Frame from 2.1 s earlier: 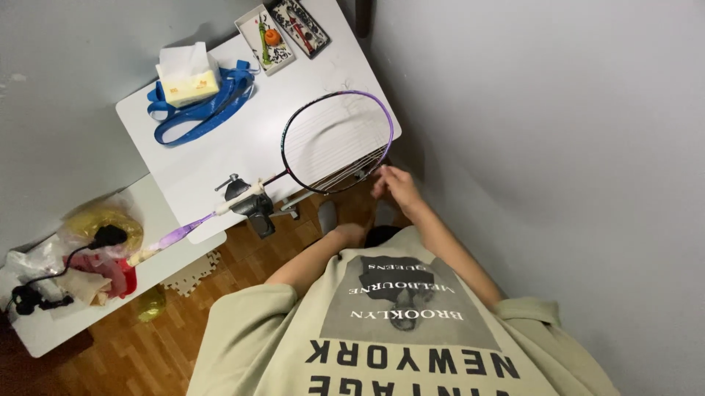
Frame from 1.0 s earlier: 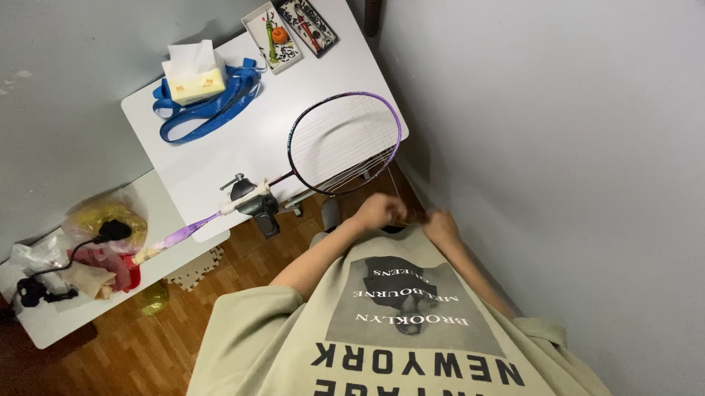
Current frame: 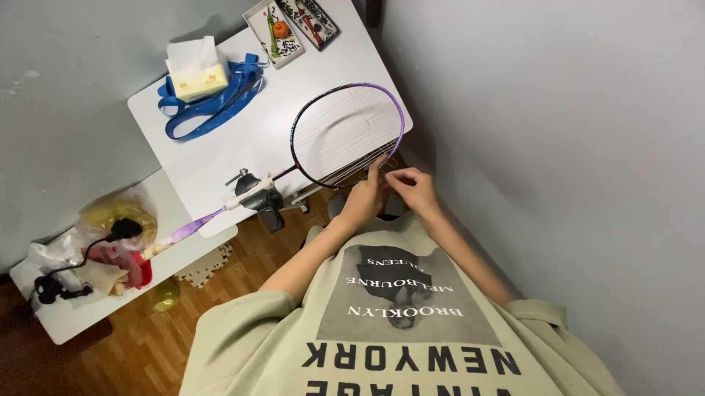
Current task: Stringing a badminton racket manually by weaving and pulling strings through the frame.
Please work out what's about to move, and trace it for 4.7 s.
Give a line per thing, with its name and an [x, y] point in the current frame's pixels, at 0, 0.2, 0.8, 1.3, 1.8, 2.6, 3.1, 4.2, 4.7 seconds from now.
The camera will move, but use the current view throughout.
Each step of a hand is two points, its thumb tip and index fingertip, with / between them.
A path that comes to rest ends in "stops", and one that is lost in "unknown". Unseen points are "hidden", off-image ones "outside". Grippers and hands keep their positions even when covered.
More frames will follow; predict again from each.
thin white racket string: [387, 168] [389, 166] [388, 165] [385, 164] [386, 166] [385, 165] [394, 171] [361, 140] [357, 118]
left hand: [390, 187]/[382, 156] [388, 188]/[381, 153] [382, 164]/[380, 163] [382, 155]/[379, 159] [381, 159]/[379, 160] [380, 162]/[378, 160] [385, 175]/[392, 168] [359, 142]/[359, 139] [338, 115]/[339, 101]
right hand: [389, 178]/[387, 176] [392, 173]/[389, 172] [393, 170]/[391, 169] [389, 170]/[388, 169] [389, 172]/[389, 171] [392, 171]/[389, 167] [398, 176]/[394, 172] [366, 143]/[369, 141] [361, 118]/[364, 121]

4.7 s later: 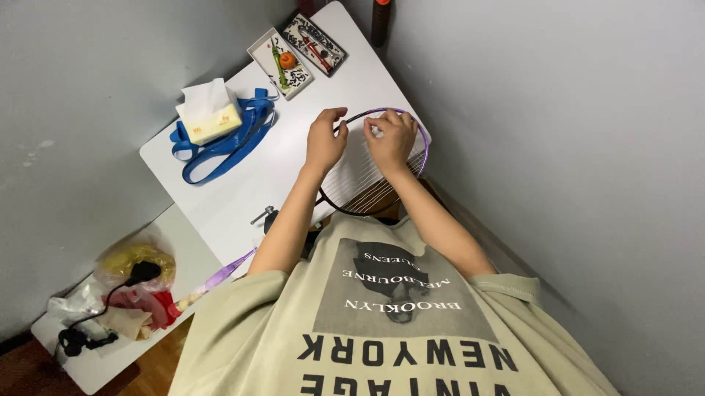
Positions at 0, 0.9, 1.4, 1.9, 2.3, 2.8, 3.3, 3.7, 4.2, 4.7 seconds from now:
thin white racket string: [362, 123] [363, 117] [366, 118] [366, 116] [367, 115] [361, 110] [254, 130] [269, 118] [269, 155] [240, 144]
left hand: [344, 122]/[344, 109] [361, 108]/[362, 113] [365, 111]/[363, 117] [361, 106]/[364, 111] [362, 106]/[366, 110] [351, 93]/[355, 100] [187, 110]/[190, 107] [154, 147]/[155, 141] [246, 152]/[253, 154] [150, 158]/[160, 156]
right hand: [365, 122]/[369, 125] [365, 123]/[368, 125] [367, 122]/[370, 124] [366, 123]/[370, 124] [367, 120]/[370, 122] [362, 121]/[375, 118] [340, 124]/[349, 106] [381, 82]/[392, 86] [289, 118]/[294, 151] [323, 138]/[322, 129]

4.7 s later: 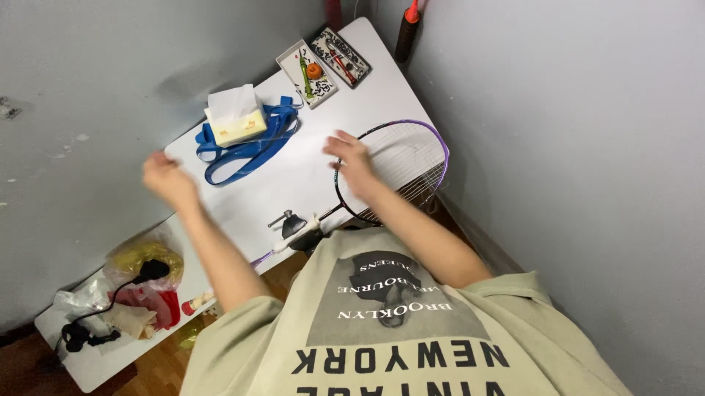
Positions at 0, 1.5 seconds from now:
thin white racket string: [253, 147] [283, 172]
left hand: [167, 158]/[177, 157] [180, 174]/[187, 168]

